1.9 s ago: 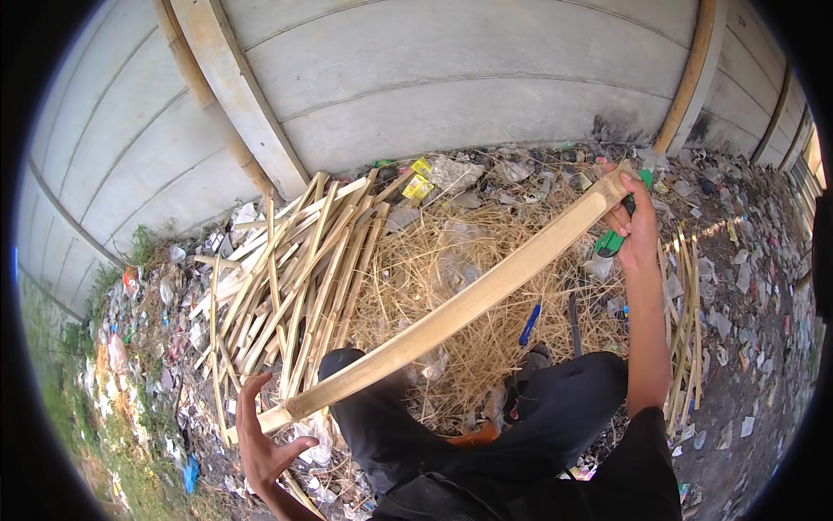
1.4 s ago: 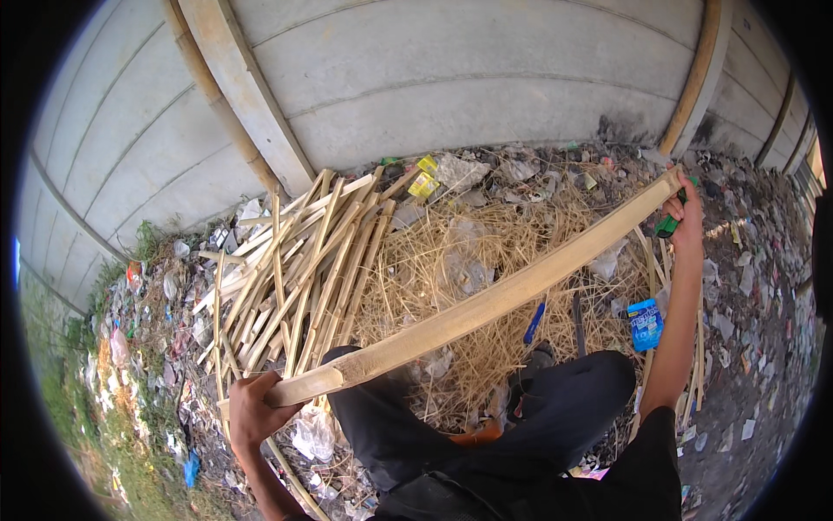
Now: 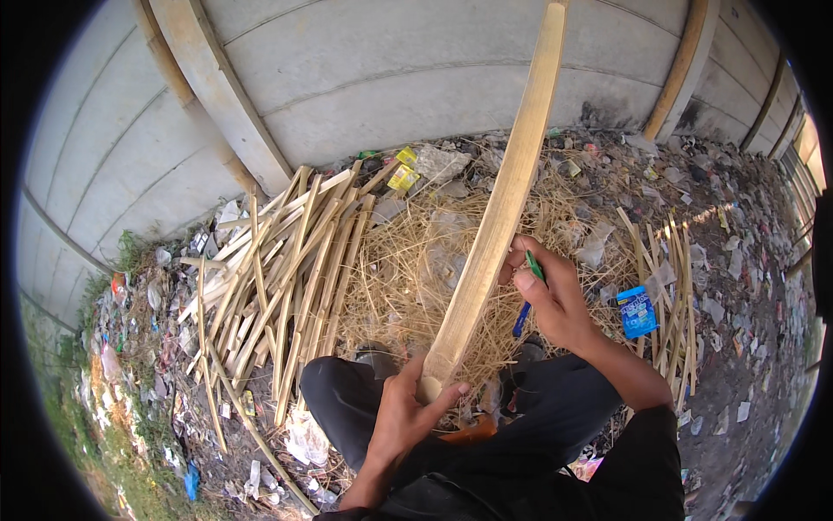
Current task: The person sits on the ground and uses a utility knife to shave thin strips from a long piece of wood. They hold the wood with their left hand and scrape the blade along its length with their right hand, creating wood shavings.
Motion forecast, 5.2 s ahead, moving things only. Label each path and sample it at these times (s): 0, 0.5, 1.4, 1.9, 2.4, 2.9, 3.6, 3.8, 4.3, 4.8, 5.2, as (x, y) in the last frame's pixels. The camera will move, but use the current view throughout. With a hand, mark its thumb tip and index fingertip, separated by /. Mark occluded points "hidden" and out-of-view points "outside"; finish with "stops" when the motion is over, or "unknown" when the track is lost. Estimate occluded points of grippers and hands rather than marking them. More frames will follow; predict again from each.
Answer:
long wide bamboo slat: (498, 228) (480, 221) (479, 222) (480, 221) (485, 238) (458, 228) (509, 235) (505, 236) (519, 259) (510, 240) (515, 242)
green utility knife: (535, 271) (474, 349) (471, 344) (482, 315) (541, 236) (521, 308) (475, 382) (474, 376) (568, 276) (480, 383) (481, 382)
left hand: (468, 384)/(445, 360) (458, 372)/(422, 368) (449, 377)/(418, 374) (443, 386)/(411, 386) (435, 407)/(402, 408) (430, 397)/(417, 381) (455, 400)/(460, 372) (451, 401)/(451, 369) (437, 423)/(440, 398) (442, 404)/(435, 386) (447, 409)/(439, 389)
right hand: (505, 280)/(502, 254) (463, 366)/(469, 338) (462, 356)/(472, 335) (471, 329)/(480, 306) (524, 242)/(530, 229) (508, 319)/(510, 298) (459, 396)/(466, 370) (463, 386)/(472, 363) (548, 282)/(557, 270) (467, 396)/(476, 373) (466, 395)/(477, 373)

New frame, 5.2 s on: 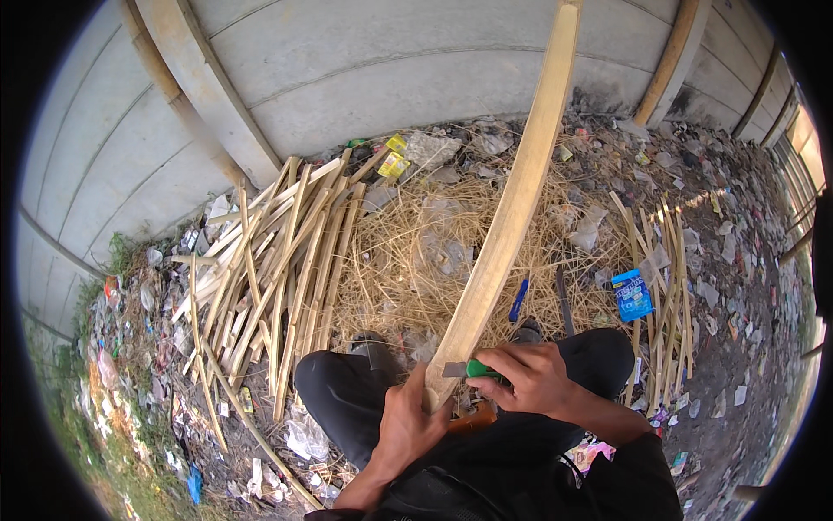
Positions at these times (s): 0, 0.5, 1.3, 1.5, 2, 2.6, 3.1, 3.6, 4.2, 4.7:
long wide bamboo slat: (510, 224) (513, 238) (513, 224) (515, 224) (515, 226) (500, 235) (499, 221) (497, 227) (503, 246) (462, 227)
green utility knife: (482, 369) (542, 297) (478, 368) (479, 366) (493, 353) (512, 353) (474, 375) (481, 361) (536, 312) (530, 321)
left hand: (448, 397)/(438, 377) (445, 409)/(433, 386) (460, 386)/(426, 388) (461, 386)/(427, 386) (456, 392)/(425, 389) (448, 403)/(427, 390) (452, 393)/(443, 371) (452, 389)/(444, 367) (436, 403)/(424, 388) (425, 384)/(401, 386)
right hand: (467, 382)/(477, 359) (523, 304)/(533, 289) (466, 381)/(475, 359) (465, 380)/(477, 358) (484, 355)/(496, 336) (497, 359)/(503, 341) (459, 388)/(467, 366) (465, 377)/(473, 356) (519, 318)/(526, 302) (533, 336)/(528, 312)

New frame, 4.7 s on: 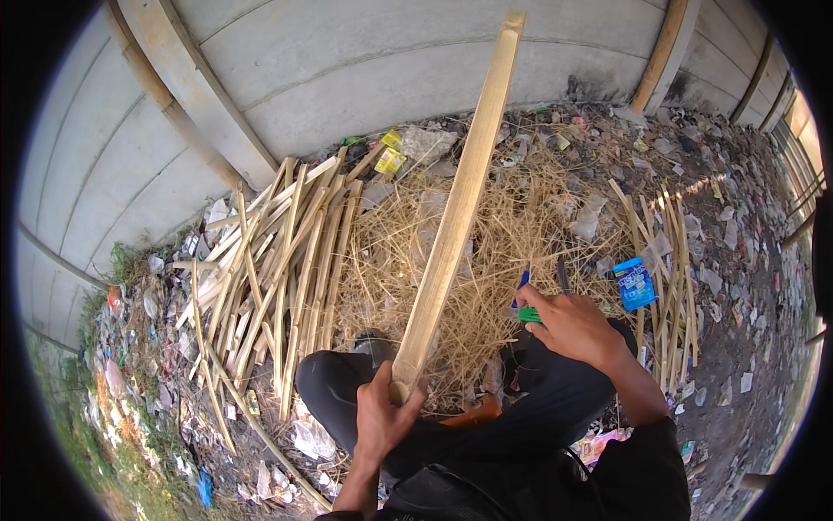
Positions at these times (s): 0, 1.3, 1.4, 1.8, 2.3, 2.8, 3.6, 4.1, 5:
long wide bamboo slat: (457, 221) (503, 230) (505, 226) (505, 223) (518, 246) (508, 227) (509, 228) (509, 232) (510, 264)
green utility knife: (530, 314) (488, 355) (481, 356) (476, 358) (538, 305) (479, 368) (477, 362) (489, 342) (595, 177)
left hand: (426, 381)/(402, 383) (451, 381)/(420, 387) (453, 381)/(421, 386) (457, 379)/(423, 385) (455, 406)/(427, 404) (458, 391)/(445, 367) (449, 396)/(450, 377) (440, 397)/(442, 386) (412, 441)/(415, 433)
right hand: (533, 328)/(528, 305) (470, 368)/(477, 345) (464, 371)/(471, 347) (460, 371)/(470, 349) (516, 309)/(526, 294) (464, 381)/(470, 357) (464, 375)/(471, 351) (474, 354)/(485, 330) (583, 169)/(584, 172)

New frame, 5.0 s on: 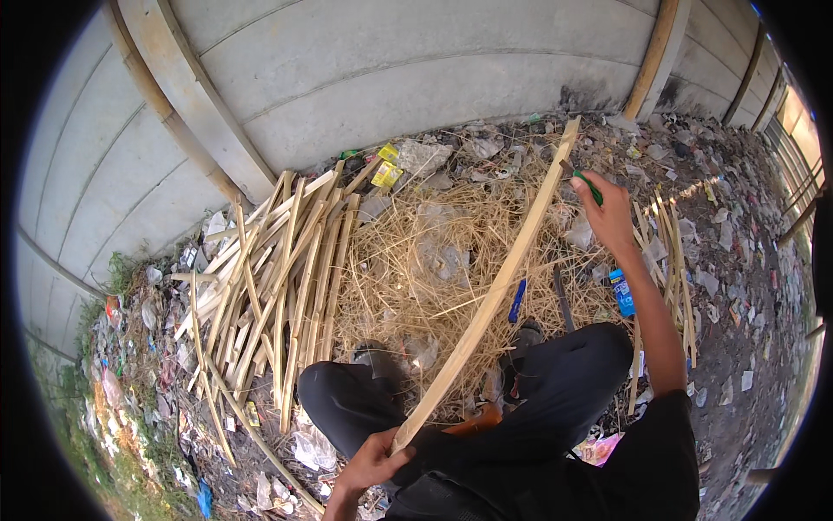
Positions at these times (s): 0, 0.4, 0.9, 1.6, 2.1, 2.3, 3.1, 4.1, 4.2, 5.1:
long wide bamboo slat: (508, 274) (477, 243) (508, 233) (506, 247) (501, 267) (519, 278) (507, 265) (505, 257) (506, 257) (501, 265)
green utility knife: (588, 186) (498, 330) (476, 367) (493, 345) (537, 278) (579, 227) (539, 274) (476, 372) (476, 372) (501, 351)
left hand: (414, 449)/(416, 441) (428, 416)/(427, 396) (456, 393)/(453, 379) (450, 406)/(441, 392) (440, 421)/(429, 409) (437, 436)/(425, 423) (442, 422)/(399, 403) (474, 389)/(439, 365) (473, 388)/(439, 366) (454, 393)/(430, 383)
right hand: (577, 179)/(578, 181) (486, 337)/(493, 316) (463, 378)/(472, 356) (483, 352)/(492, 332) (517, 289)/(523, 274) (566, 224)/(569, 223) (506, 284)/(500, 282) (467, 383)/(472, 357) (468, 381)/(473, 358) (487, 361)/(496, 339)

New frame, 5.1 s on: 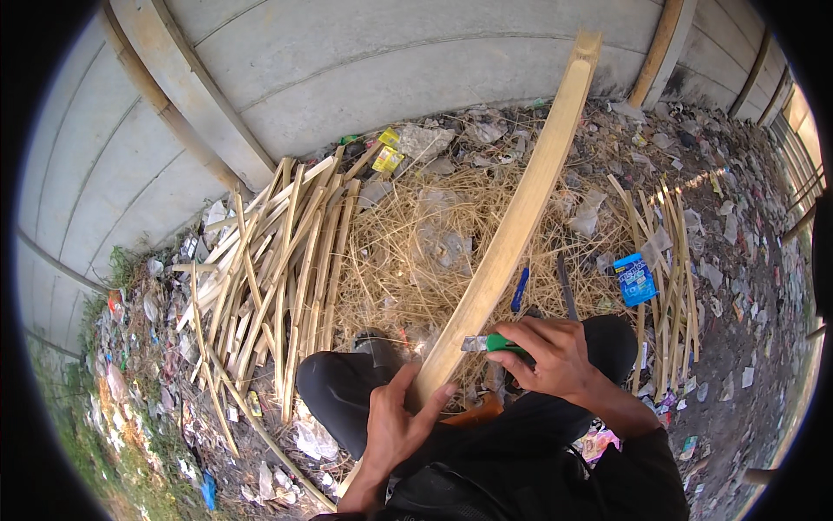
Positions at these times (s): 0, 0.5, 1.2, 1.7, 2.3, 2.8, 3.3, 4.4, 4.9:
long wide bamboo slat: (504, 254) (514, 277) (494, 254) (505, 280) (507, 262) (504, 277) (424, 252) (400, 236) (398, 235)
green utility knife: (502, 344) (609, 226) (482, 351) (555, 275) (494, 346) (534, 293) (566, 254) (510, 285) (513, 284)
left hand: (454, 386)/(430, 375) (441, 417)/(423, 405) (446, 385)/(428, 377) (446, 410)/(426, 397) (442, 397)/(442, 394) (442, 407)/(437, 408) (395, 393)/(393, 398) (388, 364)/(386, 367) (386, 367)/(384, 370)
right hand: (489, 354)/(498, 331) (595, 225)/(599, 219) (470, 365)/(479, 339) (539, 281)/(549, 263) (481, 358)/(489, 334) (522, 304)/(531, 285) (561, 254)/(564, 252) (511, 283)/(507, 274) (513, 281)/(511, 275)

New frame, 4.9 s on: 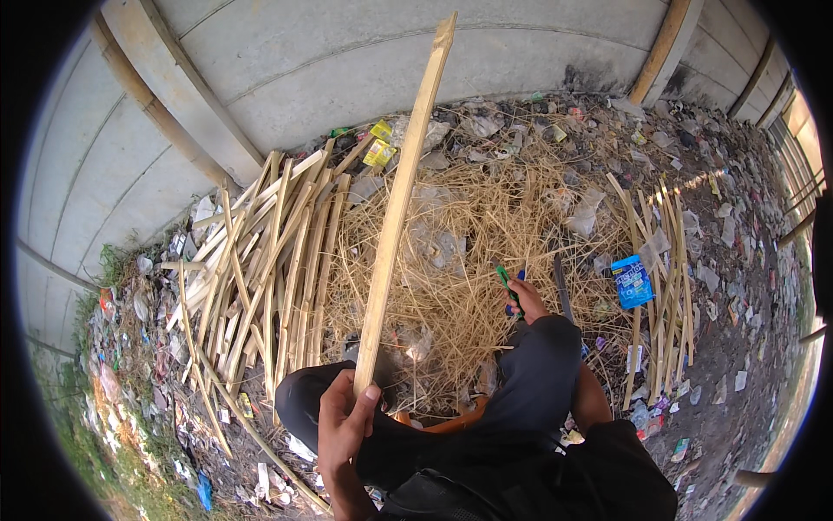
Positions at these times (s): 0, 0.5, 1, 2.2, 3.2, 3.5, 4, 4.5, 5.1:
long wide bamboo slat: (389, 244) (387, 243) (392, 242) (397, 244) (439, 247) (447, 254) (444, 261) (439, 249) (469, 250)
green utility knife: (509, 289) (507, 293) (509, 292) (490, 332) stops
blue utility knife: (519, 279) (519, 279) (519, 279) (530, 267) (505, 312) (479, 314) (474, 307) (494, 335) (465, 361)
left hand: (376, 384)/(374, 385) (375, 385)/(374, 387) (379, 385)/(377, 384) (387, 382)/(378, 381) (418, 391)/(398, 387) (425, 388)/(395, 383) (425, 381)/(404, 380) (430, 374)/(406, 372) (452, 388)/(418, 370)
right hand: (508, 283)/(506, 276) (507, 297)/(506, 279) (507, 301)/(507, 276) (533, 272)/(534, 251) (517, 320)/(489, 288) (500, 322)/(473, 287) (494, 317)/(471, 287) (489, 343)/(495, 321) (465, 372)/(466, 341)

